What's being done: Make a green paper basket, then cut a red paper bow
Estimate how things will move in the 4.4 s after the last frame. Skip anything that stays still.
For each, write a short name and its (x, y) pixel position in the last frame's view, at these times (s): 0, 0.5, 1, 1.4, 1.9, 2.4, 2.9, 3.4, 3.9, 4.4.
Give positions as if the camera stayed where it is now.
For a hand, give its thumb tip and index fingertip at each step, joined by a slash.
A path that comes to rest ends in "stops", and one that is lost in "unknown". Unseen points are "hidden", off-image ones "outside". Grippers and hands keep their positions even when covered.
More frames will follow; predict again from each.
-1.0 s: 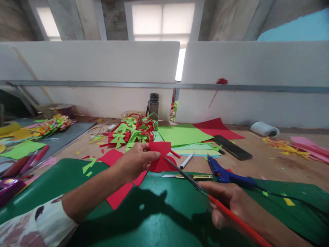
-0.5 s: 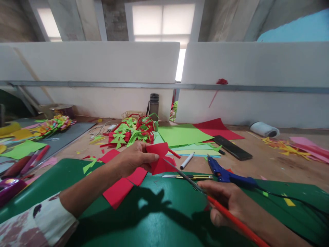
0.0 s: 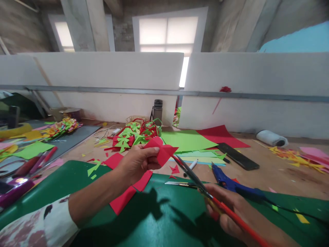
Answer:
red paper bow cutout: (161, 152) (169, 150) (174, 150) stops
scissors with red and yellow handles: (204, 191) (209, 200) stops
left hand: (161, 150)/(160, 150) (167, 151)/(167, 151) (172, 152)/(173, 151) (175, 152)/(176, 152) (176, 153)/(178, 152) stops
right hand: (210, 218)/(197, 198) (214, 216)/(193, 200) (215, 214)/(194, 202) (211, 210)/(196, 201) (207, 209)/(194, 200) (207, 211)/(193, 199) (205, 211)/(195, 199) (204, 209)/(194, 199) (203, 211)/(195, 202) (210, 212)/(193, 198)

